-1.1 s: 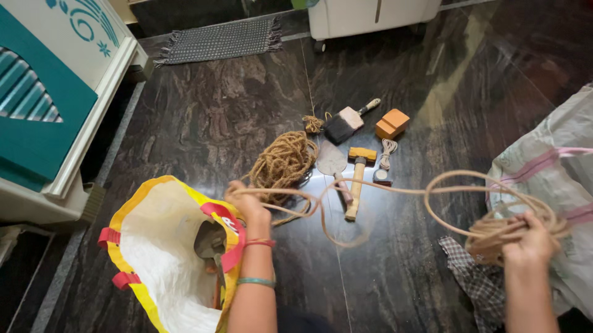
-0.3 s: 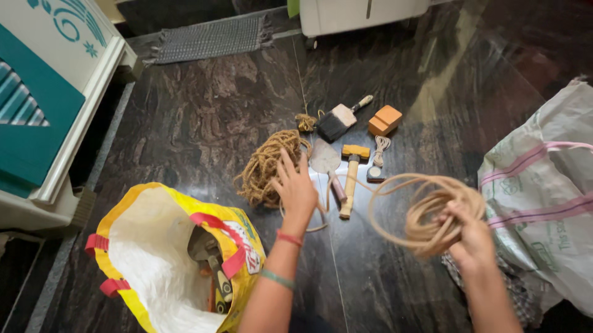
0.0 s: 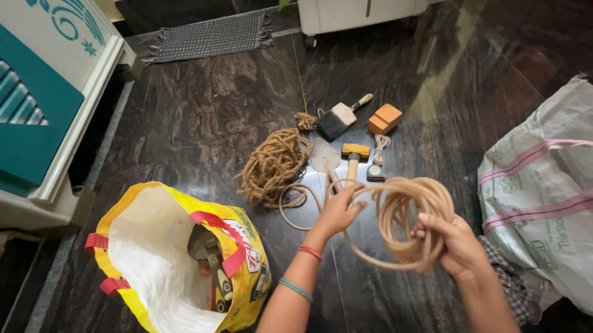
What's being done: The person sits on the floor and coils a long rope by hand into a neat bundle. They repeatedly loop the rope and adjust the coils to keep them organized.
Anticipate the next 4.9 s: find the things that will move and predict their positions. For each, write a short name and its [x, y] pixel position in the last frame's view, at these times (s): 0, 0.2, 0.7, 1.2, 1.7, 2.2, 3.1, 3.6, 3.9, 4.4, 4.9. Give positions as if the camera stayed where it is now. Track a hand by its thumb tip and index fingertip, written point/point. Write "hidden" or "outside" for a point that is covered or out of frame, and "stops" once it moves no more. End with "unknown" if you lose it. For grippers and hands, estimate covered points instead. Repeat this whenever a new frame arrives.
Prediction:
smooth beige coiled rope: [412, 222] [412, 230] [433, 219] [499, 186] [438, 197] [396, 234] [393, 235] [415, 231] [456, 205] [502, 194] [443, 202]
left hand: [364, 202]/[364, 184] [383, 219]/[383, 189] [371, 204]/[379, 212] [341, 230]/[331, 230] [384, 254]/[381, 244] [382, 213]/[383, 205] [388, 186]/[377, 186] [366, 195]/[366, 191] [340, 219]/[345, 212] [289, 197]/[290, 186] [352, 228]/[344, 196]
right hand: [424, 216]/[423, 215] [425, 232]/[420, 226] [481, 216]/[461, 204] [561, 186]/[553, 191] [422, 204]/[425, 189] [405, 229]/[391, 217] [396, 245]/[389, 222] [450, 230]/[427, 211] [519, 203]/[494, 192] [566, 208]/[552, 205] [483, 196]/[468, 187]

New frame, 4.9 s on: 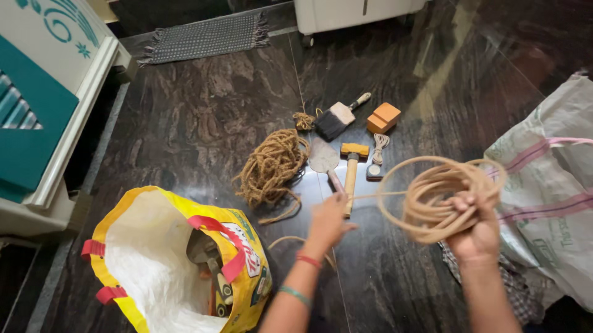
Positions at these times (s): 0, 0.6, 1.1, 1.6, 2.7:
smooth beige coiled rope: [445, 199] [434, 246] [436, 240] [487, 188] [389, 244]
left hand: [354, 227]/[345, 195] [397, 196]/[380, 153] [390, 198]/[387, 195] [360, 230]/[360, 226] [395, 216]/[389, 195]
right hand: [485, 193]/[470, 184] [450, 248]/[436, 236] [483, 234]/[455, 219] [502, 171]/[504, 173] [400, 219]/[381, 220]

